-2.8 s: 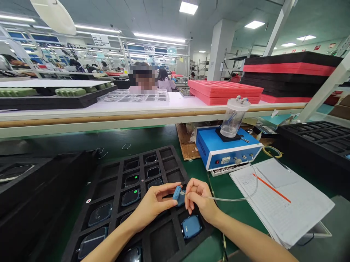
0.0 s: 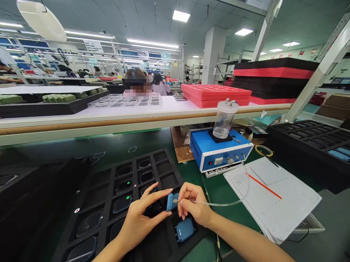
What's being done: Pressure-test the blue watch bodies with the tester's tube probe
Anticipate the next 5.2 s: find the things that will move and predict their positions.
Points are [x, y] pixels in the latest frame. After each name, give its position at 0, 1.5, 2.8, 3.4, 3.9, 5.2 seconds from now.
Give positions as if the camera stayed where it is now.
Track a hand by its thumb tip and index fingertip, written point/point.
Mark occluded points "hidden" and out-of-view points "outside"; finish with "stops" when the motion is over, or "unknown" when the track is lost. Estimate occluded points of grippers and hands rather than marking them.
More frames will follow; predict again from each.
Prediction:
blue watch body: [170, 202] [167, 199] [151, 194] hidden hidden [146, 195]
blue watch body: [176, 202] hidden [173, 204] [168, 193] [164, 187] [177, 197]
clear tube probe: [235, 203] [233, 221] stops
small translucent plug: hidden hidden hidden hidden [173, 185] [187, 171]
small translucent plug: hidden [176, 196] hidden hidden hidden [190, 187]
left hand: [167, 210]/[170, 193] [167, 201]/[171, 193] [151, 192]/[151, 190] [169, 193]/[173, 188] [166, 190]/[165, 187] [175, 203]/[177, 192]
right hand: [179, 203]/[181, 201] [175, 198]/[171, 206] [176, 204]/[173, 197] [169, 193]/[166, 182] [172, 186]/[173, 186] [189, 169]/[187, 170]

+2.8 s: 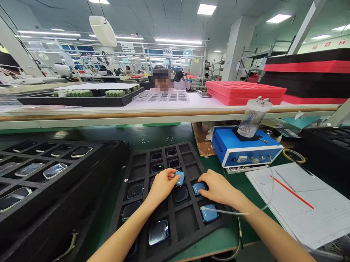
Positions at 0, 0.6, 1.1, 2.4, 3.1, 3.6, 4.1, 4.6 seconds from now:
blue watch body: [179, 178] hidden hidden [176, 177] [180, 178] [187, 173] [193, 175] [193, 176]
blue watch body: [199, 188] [198, 178] [195, 172] [201, 184] [199, 186] stops
small translucent plug: hidden hidden [202, 172] [214, 162] [209, 166] [204, 171] [201, 177] [201, 178]
left hand: [180, 176]/[179, 174] [199, 177]/[200, 175] [197, 175]/[195, 172] [200, 189]/[202, 180] [182, 181]/[177, 175] [190, 171]/[190, 175] [196, 174]/[197, 176] [196, 176]/[197, 177]
right hand: [202, 189]/[199, 183] [198, 178]/[195, 168] [202, 172]/[201, 172] [215, 161]/[213, 162] [211, 164]/[208, 165] [206, 170]/[204, 172] [202, 178]/[202, 180] [202, 179]/[202, 181]

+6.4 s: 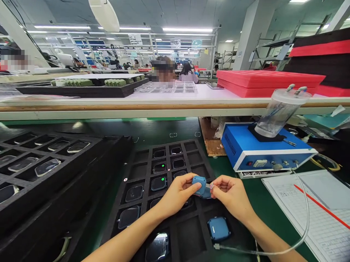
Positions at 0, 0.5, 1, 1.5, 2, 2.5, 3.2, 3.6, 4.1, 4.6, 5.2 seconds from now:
blue watch body: [199, 186] [197, 184] [199, 185] [200, 186] [200, 189] [199, 187] [192, 178] [191, 172] [200, 184] [204, 186] [206, 187]
clear tube probe: [295, 247] [295, 247] [295, 247] [295, 247] [295, 247] [295, 247] hidden hidden [292, 222] [281, 210] [285, 210]
left hand: [204, 184]/[205, 185] [203, 182]/[204, 184] [204, 183]/[205, 185] [205, 187]/[205, 187] [203, 185]/[206, 191] [202, 183]/[204, 187] [189, 172]/[198, 169] [188, 170]/[194, 161] [203, 190]/[205, 174] [206, 197]/[209, 178] [207, 198]/[210, 179]

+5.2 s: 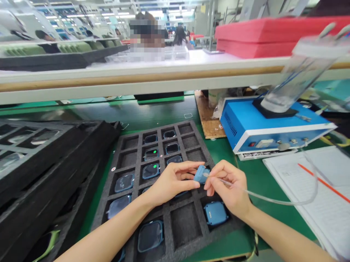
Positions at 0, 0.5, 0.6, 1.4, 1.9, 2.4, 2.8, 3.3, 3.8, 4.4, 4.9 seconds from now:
blue watch body: [200, 175] [197, 175] [197, 175] [197, 176] [198, 176] [198, 175] [197, 175] [197, 175] [197, 176] [192, 169] [194, 172]
clear tube probe: [298, 204] [292, 204] [295, 204] [296, 205] [294, 203] [292, 201] [290, 201] [288, 200] [288, 199] [280, 229] [299, 235]
left hand: [201, 187]/[205, 165] [200, 188]/[204, 166] [200, 188]/[204, 165] [201, 193]/[204, 168] [202, 192]/[205, 168] [201, 189]/[205, 167] [201, 189]/[205, 167] [200, 189]/[204, 165] [200, 189]/[205, 165] [192, 171]/[199, 161] [196, 175]/[202, 163]
right hand: [208, 179]/[212, 180] [207, 180]/[210, 178] [206, 180]/[209, 178] [205, 180]/[210, 181] [205, 180]/[210, 181] [205, 181]/[209, 179] [206, 180]/[209, 178] [206, 181]/[210, 179] [207, 181]/[209, 179] [215, 203]/[215, 204] [203, 175]/[199, 176]

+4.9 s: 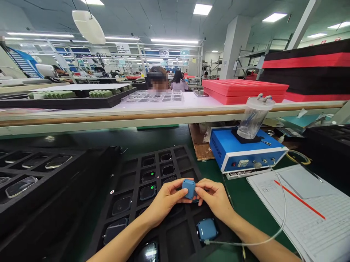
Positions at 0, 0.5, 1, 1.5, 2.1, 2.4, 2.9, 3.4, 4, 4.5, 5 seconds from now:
blue watch body: [188, 189] [192, 190] [171, 185] [166, 186] [166, 186] [166, 186] [166, 186] [166, 186] [166, 186] [171, 184] [180, 179]
blue watch body: [195, 197] [195, 197] [195, 197] [199, 197] [193, 187] [193, 180] [195, 183] [193, 189] [197, 201] stops
small translucent plug: hidden [199, 188] [206, 180] [207, 175] [209, 175] [202, 183] [202, 186] hidden hidden hidden hidden
small translucent plug: hidden hidden hidden hidden hidden hidden hidden hidden [210, 185] [211, 185] [207, 174]
left hand: [190, 190]/[195, 180] [193, 192]/[197, 182] [172, 180]/[172, 178] [195, 196]/[198, 195] [195, 191]/[195, 191] [193, 181]/[197, 184] [195, 184]/[200, 189] [195, 189]/[199, 195] [199, 202]/[199, 196] [173, 187]/[176, 180] [182, 179]/[182, 179]
right hand: [195, 189]/[192, 192] [199, 191]/[196, 194] [206, 179]/[203, 181] [209, 176]/[207, 177] [211, 176]/[209, 178] [203, 182]/[203, 186] [200, 185]/[202, 191] [198, 189]/[194, 187] [215, 185]/[211, 183] [216, 185]/[212, 184] [208, 176]/[209, 178]

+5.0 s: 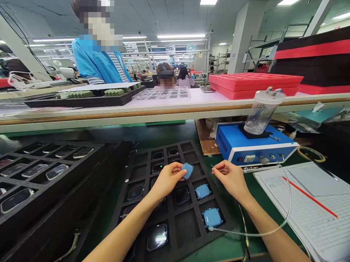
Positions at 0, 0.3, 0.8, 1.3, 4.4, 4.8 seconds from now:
blue watch body: [187, 171] [198, 174] [199, 175] [203, 185] hidden hidden
small translucent plug: [212, 167] [206, 174] [206, 176] hidden hidden hidden
left hand: [189, 170]/[188, 171] [199, 173]/[199, 172] [200, 174]/[200, 174] [203, 183]/[205, 182] unknown
right hand: [213, 169]/[215, 171] [207, 174]/[208, 175] [206, 178]/[207, 179] [207, 187]/[201, 171] unknown

